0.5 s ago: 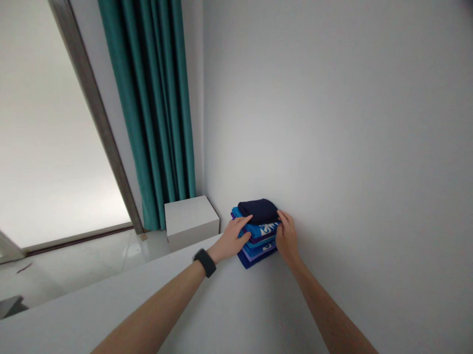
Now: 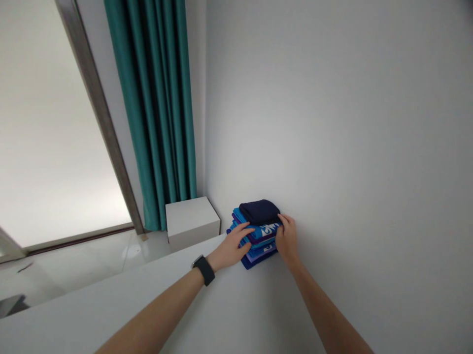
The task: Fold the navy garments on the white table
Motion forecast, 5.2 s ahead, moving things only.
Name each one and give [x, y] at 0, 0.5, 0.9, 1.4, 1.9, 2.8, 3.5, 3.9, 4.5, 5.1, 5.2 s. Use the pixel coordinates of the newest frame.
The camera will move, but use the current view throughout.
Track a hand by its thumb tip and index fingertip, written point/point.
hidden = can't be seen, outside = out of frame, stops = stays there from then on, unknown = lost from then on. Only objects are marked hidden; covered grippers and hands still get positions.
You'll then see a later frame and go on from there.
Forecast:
left hand: [251, 244]/[256, 230] [248, 246]/[253, 230] [248, 250]/[253, 249] [222, 274]/[222, 282] [165, 301]/[163, 311] outside outside outside outside outside outside
right hand: [281, 225]/[276, 213] [276, 228]/[272, 215] [257, 248]/[249, 243] [223, 277]/[214, 274] [162, 304]/[148, 308] outside outside outside outside outside outside

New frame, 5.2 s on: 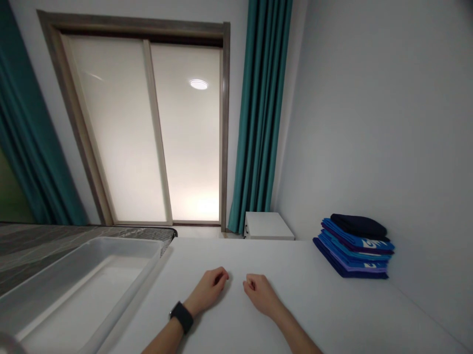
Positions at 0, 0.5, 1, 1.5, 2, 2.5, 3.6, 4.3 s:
dark navy shirt: [359, 226] [359, 226] [359, 226] [359, 226] [360, 224] [336, 215] [241, 309] [252, 312]
left hand: [228, 276]/[229, 285] [228, 277]/[229, 285] [227, 277]/[229, 286] [229, 279]/[230, 288] [233, 285]/[231, 294] [234, 281]/[233, 290] [216, 299]/[228, 289] [212, 267]/[220, 264]
right hand: [245, 284]/[253, 293] [246, 285]/[254, 293] [246, 285]/[254, 292] [244, 284]/[251, 294] [327, 225]/[326, 221] [326, 211]/[325, 210] [249, 287]/[242, 288] [260, 277]/[252, 269]

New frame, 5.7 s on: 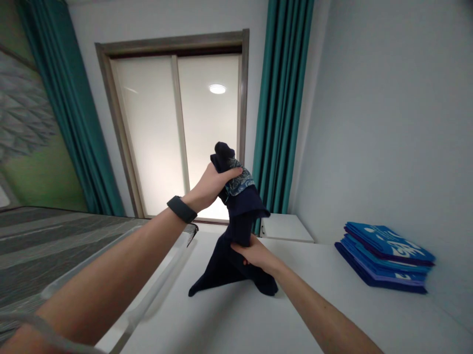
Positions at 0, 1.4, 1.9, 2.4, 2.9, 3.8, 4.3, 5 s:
dark navy shirt: [239, 218] [137, 275] stops
blue shirt with white print: [389, 242] [389, 242] [389, 242] [382, 236] [387, 236] [255, 283] [270, 288] [274, 278]
left hand: [240, 169]/[238, 164] [210, 249]/[216, 242] [272, 278]/[276, 284] [271, 283]/[276, 291] [270, 280]/[274, 288] [253, 258]/[254, 264] [231, 245]/[232, 251] [238, 249]/[237, 255]
right hand: [233, 241]/[234, 232] [243, 280]/[238, 279] [301, 277]/[293, 274] [390, 242]/[391, 244] [389, 239]/[394, 241] [268, 267]/[264, 283] [297, 259]/[296, 262] [304, 266]/[296, 266]

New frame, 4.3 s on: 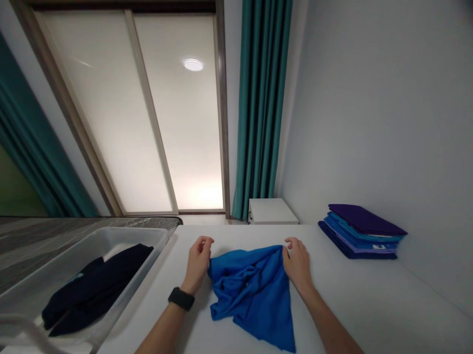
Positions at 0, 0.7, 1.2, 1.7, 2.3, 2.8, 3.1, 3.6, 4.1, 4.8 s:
blue shirt with white print: [253, 287] [255, 277] [250, 265] [245, 263] [239, 261] [221, 259] [249, 270] [196, 232] [168, 244] [137, 245]
left hand: [212, 239]/[214, 245] [219, 242]/[219, 249] [245, 276]/[247, 255] unknown
right hand: [283, 243]/[281, 246] [290, 250]/[282, 251] [262, 263]/[255, 254] [231, 305]/[216, 291] [263, 263]/[255, 259] [242, 275]/[225, 266] [264, 277]/[258, 250] [242, 202]/[235, 199] [201, 231]/[202, 229] [199, 240]/[198, 222]

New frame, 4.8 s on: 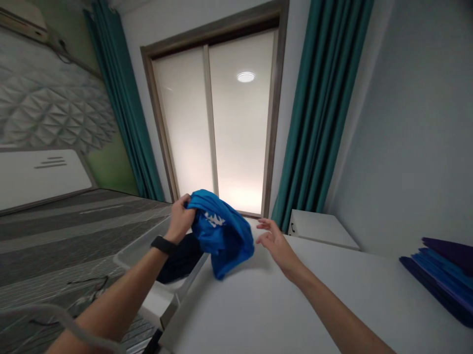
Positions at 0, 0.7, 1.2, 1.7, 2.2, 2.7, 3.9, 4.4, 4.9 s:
blue shirt with white print: [220, 230] [178, 253] [209, 250] stops
purple shirt: [452, 252] [452, 252] [452, 252] outside [335, 250] [304, 282] [313, 278] [313, 255] [303, 268]
left hand: [195, 204]/[191, 209] [214, 239]/[211, 233] [290, 278]/[292, 277] [299, 292]/[304, 301] [296, 284]/[282, 248] [283, 264]/[292, 264] [264, 252]/[270, 249] [252, 236]/[252, 234] [242, 234]/[243, 227]
right hand: [261, 238]/[258, 222] [275, 278]/[267, 266] [342, 272]/[329, 260] outside [347, 235]/[336, 226] [308, 286]/[298, 278] [339, 279]/[327, 267] [363, 264]/[349, 254] [365, 277]/[350, 264]

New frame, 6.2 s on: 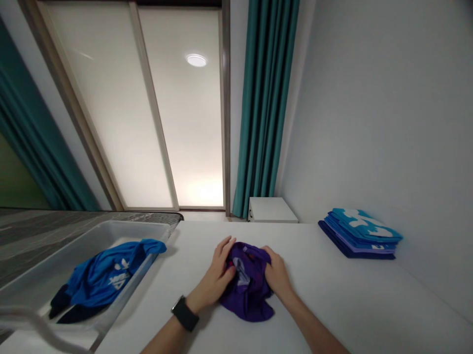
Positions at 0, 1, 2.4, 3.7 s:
purple shirt: [248, 279] [120, 272] [155, 238] [155, 238]
turquoise shirt with white print: [365, 225] [365, 225] [364, 219] [240, 266]
left hand: [237, 270]/[237, 242] [127, 259]/[129, 246] [244, 275]/[248, 278] [230, 249]/[227, 263]
right hand: [259, 261]/[249, 255] [244, 275]/[239, 276] [361, 226]/[365, 225] [251, 260]/[247, 244]

